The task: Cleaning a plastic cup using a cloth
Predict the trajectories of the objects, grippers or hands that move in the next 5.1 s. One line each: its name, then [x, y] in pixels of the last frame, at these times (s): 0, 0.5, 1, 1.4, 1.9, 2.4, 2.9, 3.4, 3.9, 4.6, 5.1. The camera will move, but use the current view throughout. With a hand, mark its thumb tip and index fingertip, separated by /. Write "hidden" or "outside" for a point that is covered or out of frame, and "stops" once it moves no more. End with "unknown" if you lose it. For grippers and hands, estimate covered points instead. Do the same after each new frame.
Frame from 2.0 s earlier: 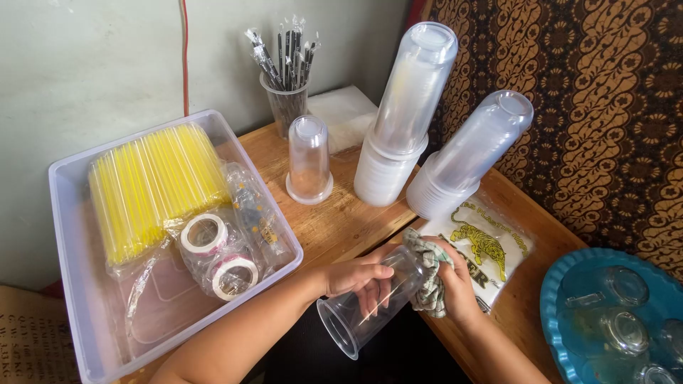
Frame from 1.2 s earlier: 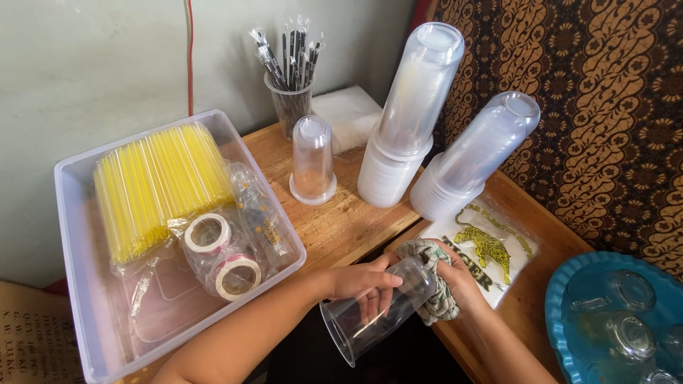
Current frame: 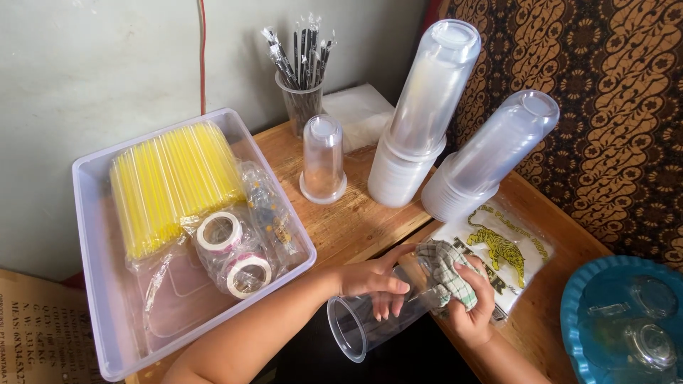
clear plastic cup: [384, 305] [392, 299] [384, 304] [387, 302] [391, 294] [395, 280] [398, 292] [389, 301] [379, 314] [371, 318] [378, 314]
checkered cloth: [446, 274] [447, 268] [436, 275] [446, 269] [438, 275] [425, 280] [442, 277] [447, 276] [442, 282] [433, 293] [433, 284]
left hand: [407, 291]/[420, 246] [415, 287]/[409, 232] [414, 292]/[415, 242] [414, 296]/[418, 239] [406, 286]/[409, 237] [404, 272]/[409, 231] [410, 289]/[416, 256] [407, 287]/[421, 267] [404, 292]/[406, 302] [397, 290]/[376, 324] [401, 287]/[381, 321]
right hand: [459, 297]/[457, 270] [454, 268]/[449, 242] [424, 306]/[436, 279] [449, 272]/[451, 248] [447, 277]/[463, 248] [411, 308]/[430, 277] [442, 287]/[460, 258] [448, 296]/[461, 267] [450, 302]/[458, 272] [453, 299]/[433, 263] [448, 273]/[433, 250]

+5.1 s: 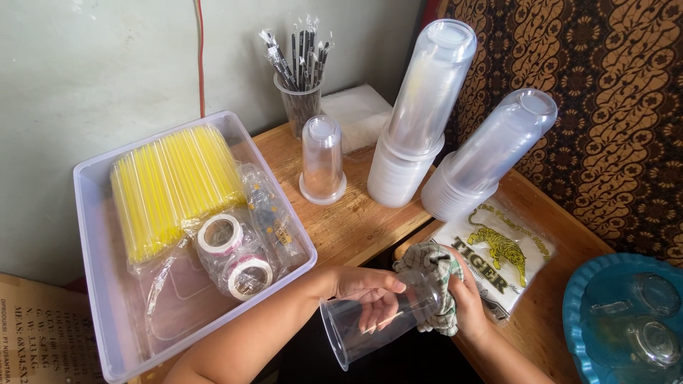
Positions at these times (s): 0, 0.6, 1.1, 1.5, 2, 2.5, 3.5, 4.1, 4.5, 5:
clear plastic cup: [379, 315] [390, 290] [390, 274] [387, 287] [389, 298] [396, 285] [440, 238] [551, 72] [539, 90] [513, 130]
checkered cloth: [434, 284] [427, 273] [403, 296] [406, 294] [442, 272] [441, 276] [418, 307] [413, 275] stops
left hand: [402, 288]/[382, 322] [407, 258]/[418, 243] [403, 249]/[408, 248] [400, 243]/[414, 264] [415, 278]/[419, 264] [408, 264]/[413, 247] [434, 273]/[409, 185] [593, 120]/[546, 30] [579, 115]/[532, 47] [448, 161]/[419, 107]
right hand: [449, 273]/[434, 250] [421, 289]/[438, 255] [395, 348]/[386, 317] [395, 343]/[393, 310] [449, 270]/[454, 244] [437, 297]/[466, 265] [421, 255]/[426, 231] [416, 261]/[416, 241] stops

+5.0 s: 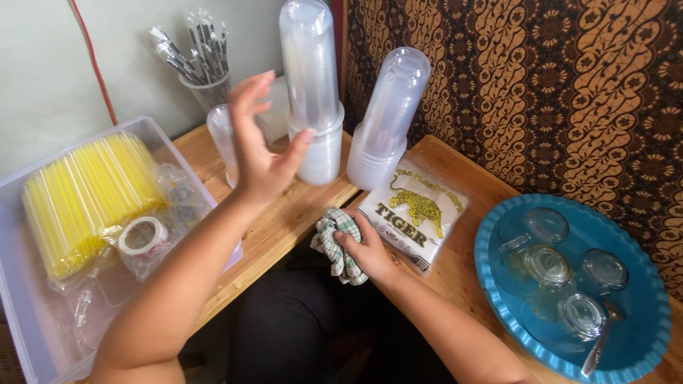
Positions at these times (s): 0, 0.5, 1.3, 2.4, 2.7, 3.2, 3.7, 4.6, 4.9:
checkered cloth: [339, 245] [334, 245] [294, 246] [255, 246] [267, 243] [260, 241] [284, 221] [304, 229] [333, 211]
clear plastic cup: [223, 143] [232, 145] [241, 158] [236, 156] [238, 157] [230, 157] [145, 114] [110, 111] [249, 216]
left hand: [307, 127]/[266, 80] [249, 147]/[191, 99] [222, 121]/[208, 109] [219, 120]/[202, 117] [235, 129]/[218, 118] [227, 120]/[204, 116] [101, 100]/[82, 99] [79, 122]/[6, 88] [268, 266]/[209, 178]
right hand: [337, 234]/[338, 215] [332, 237]/[331, 211] [276, 202]/[261, 212] [253, 203]/[243, 199] [265, 201]/[258, 209] [262, 194]/[253, 200] [274, 191]/[270, 199] [301, 187]/[298, 185] [364, 175]/[335, 171]

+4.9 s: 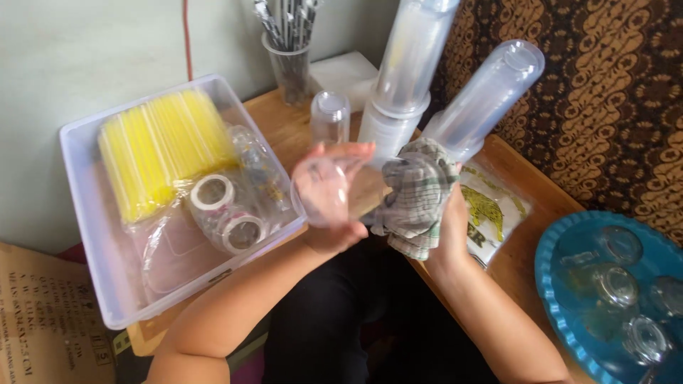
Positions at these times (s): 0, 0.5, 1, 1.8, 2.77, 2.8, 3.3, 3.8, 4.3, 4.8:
checkered cloth: [416, 199] [411, 216] [373, 219] [377, 215] [373, 223] [372, 223] [382, 212] stops
clear plastic cup: [347, 192] [364, 196] [370, 185] [379, 201] [378, 214] [379, 214] [383, 207] stops
left hand: [370, 245]/[319, 148] [386, 236]/[355, 163] [374, 223]/[358, 169] [389, 233]/[375, 185] [377, 233]/[387, 190] [378, 235]/[386, 187] [375, 214]/[389, 196] [385, 226]/[392, 196] [377, 215]/[387, 188] [382, 212]/[378, 179]
right hand: [462, 168]/[422, 159] [444, 192]/[433, 194] [358, 260]/[379, 203] [393, 259]/[384, 199] [354, 284]/[389, 208] [348, 283]/[390, 207] [376, 261]/[394, 197] [352, 257]/[384, 200] [376, 264]/[396, 203] [356, 254]/[386, 195]

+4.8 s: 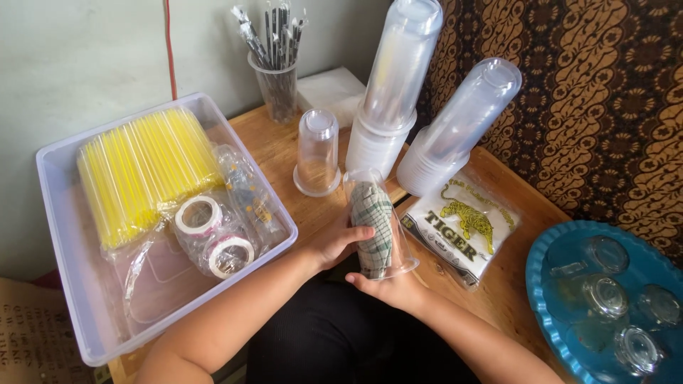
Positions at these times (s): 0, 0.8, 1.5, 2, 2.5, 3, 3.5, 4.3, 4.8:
checkered cloth: [371, 227] [367, 220] [354, 220] [358, 211] [359, 220] [362, 211] [355, 208] [362, 207] [362, 208]
clear plastic cup: [378, 224] [374, 220] [359, 217] [369, 233] [370, 229] [373, 228] [367, 224] [367, 215] [370, 221]
left hand: [374, 230]/[369, 196] [371, 227]/[371, 199] [357, 219]/[349, 194] [377, 246]/[349, 194] [370, 224]/[367, 187] [371, 232]/[350, 185] [375, 228]/[360, 192] [363, 221]/[350, 187] [377, 228]/[356, 183]
right hand: [348, 275]/[377, 213] [346, 274]/[376, 203] [342, 275]/[369, 207] [368, 248]/[376, 223] [377, 238]/[378, 222] [362, 244]/[373, 220] [346, 252]/[380, 202] [364, 251]/[382, 202] [368, 240]/[378, 211]

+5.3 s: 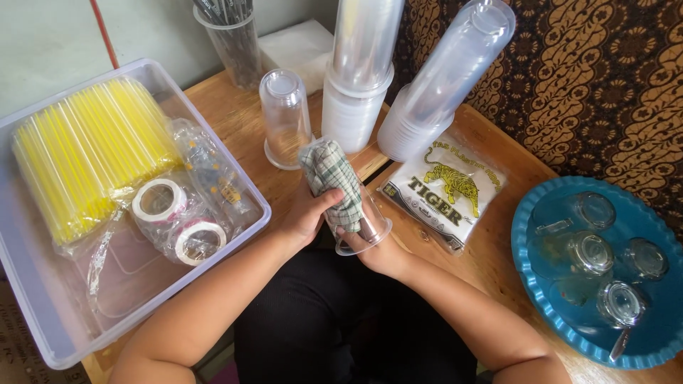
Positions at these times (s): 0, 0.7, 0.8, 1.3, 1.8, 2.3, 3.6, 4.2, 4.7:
checkered cloth: [334, 183] [341, 195] [341, 190] [336, 185] [336, 184] [336, 186] [323, 191] [330, 198] [327, 211]
clear plastic cup: [344, 196] [354, 201] [353, 198] [348, 195] [353, 201] [350, 201] [324, 188] [328, 193] [320, 192]
left hand: [350, 192]/[330, 161] [356, 211]/[355, 174] [355, 207]/[349, 174] [346, 191]/[335, 161] [366, 212]/[337, 162] [365, 213]/[349, 167] [325, 197]/[289, 153] [319, 197]/[300, 148] [310, 206]/[286, 146]
right hand: [332, 229]/[352, 181] [339, 216]/[346, 190] [339, 218]/[347, 195] [344, 229]/[353, 173] [360, 211]/[372, 185] [341, 233]/[354, 191] [343, 267]/[341, 210] [338, 266]/[342, 200] [352, 261]/[343, 221]

